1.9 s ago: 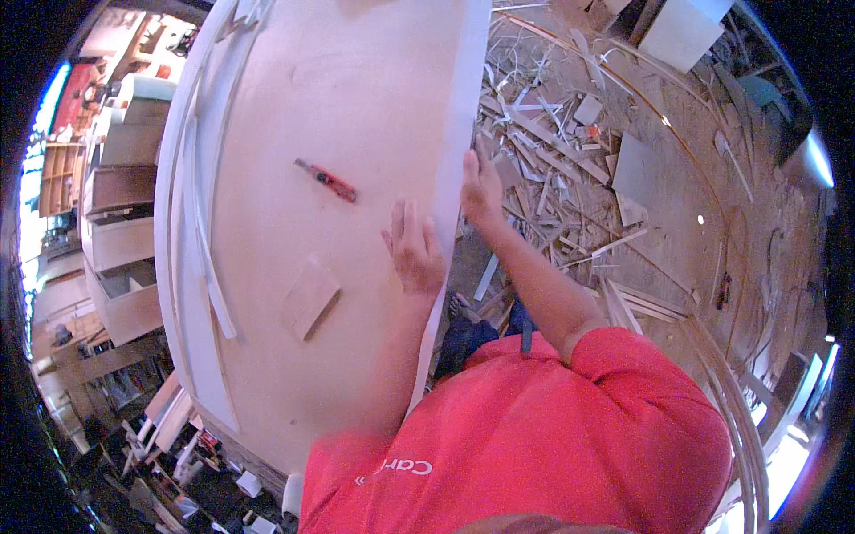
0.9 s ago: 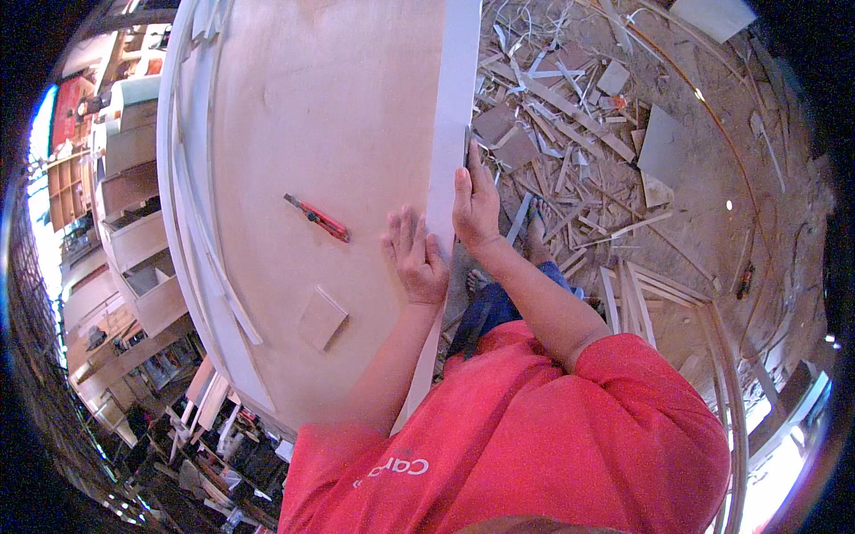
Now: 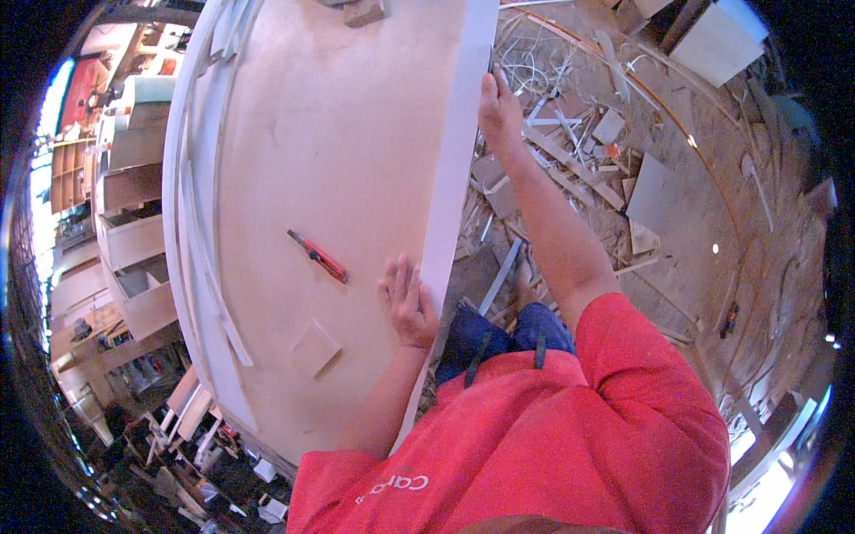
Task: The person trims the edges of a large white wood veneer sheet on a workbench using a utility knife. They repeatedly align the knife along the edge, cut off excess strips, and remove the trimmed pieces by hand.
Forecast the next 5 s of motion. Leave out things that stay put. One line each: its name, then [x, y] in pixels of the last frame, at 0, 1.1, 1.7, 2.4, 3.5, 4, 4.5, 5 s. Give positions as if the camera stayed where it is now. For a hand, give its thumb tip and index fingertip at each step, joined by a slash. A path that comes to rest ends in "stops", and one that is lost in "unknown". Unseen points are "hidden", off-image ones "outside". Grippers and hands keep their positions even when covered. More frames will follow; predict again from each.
long white veneered strip: [450, 180] [480, 108] [476, 78] [473, 81] [482, 69] outside stops
flat dark metal blade: [492, 64] [518, 30] [501, 23] outside hidden hidden outside outside
left hand: [421, 288]/[417, 267] [434, 225]/[409, 197] [465, 89]/[456, 77] [460, 99]/[451, 83] [467, 108]/[454, 94] outside outside outside
right hand: [489, 77]/[494, 67] [509, 31]/[509, 31] [497, 35]/[506, 26] outside outside outside stops

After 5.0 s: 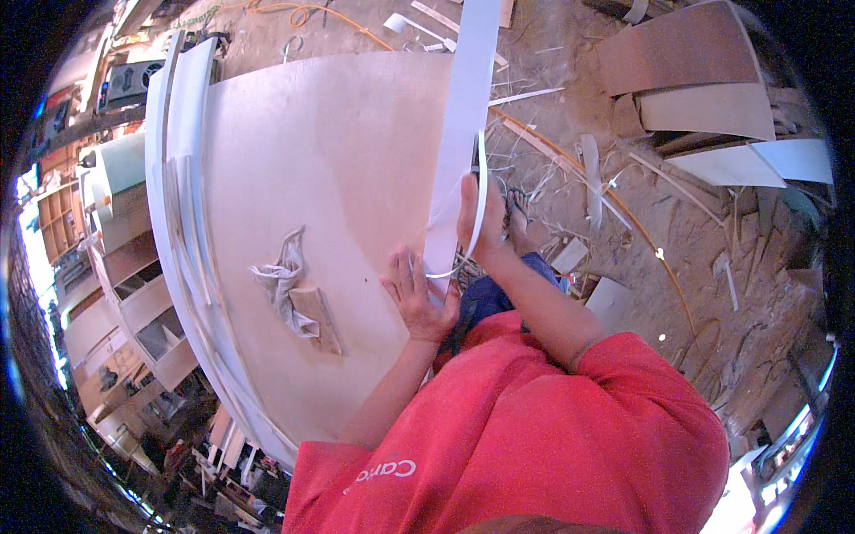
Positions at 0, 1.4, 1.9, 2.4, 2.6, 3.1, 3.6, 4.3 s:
long white veneered strip: [441, 240] [446, 211] [447, 207] [422, 255] [396, 373] [397, 422] [370, 458] [278, 406]
flat dark metal blade: [476, 160] outside outside outside [575, 10] [598, 75] [481, 71] [421, 227]
thin curled white veneer trimming: [477, 224] [521, 147] [524, 22] hidden hidden hidden hidden hidden
left hand: [451, 281]/[416, 252] [450, 293]/[417, 266] [451, 299]/[418, 271] [466, 285]/[432, 254] [477, 281]/[439, 251] [456, 345]/[418, 333] [413, 373]/[387, 371] [317, 354]/[291, 366]
right hand: [466, 178]/[462, 185] outside outside [613, 98]/[613, 99] [632, 166]/[632, 170] [581, 57]/[581, 62] [454, 78]/[464, 61] [392, 229]/[395, 215]

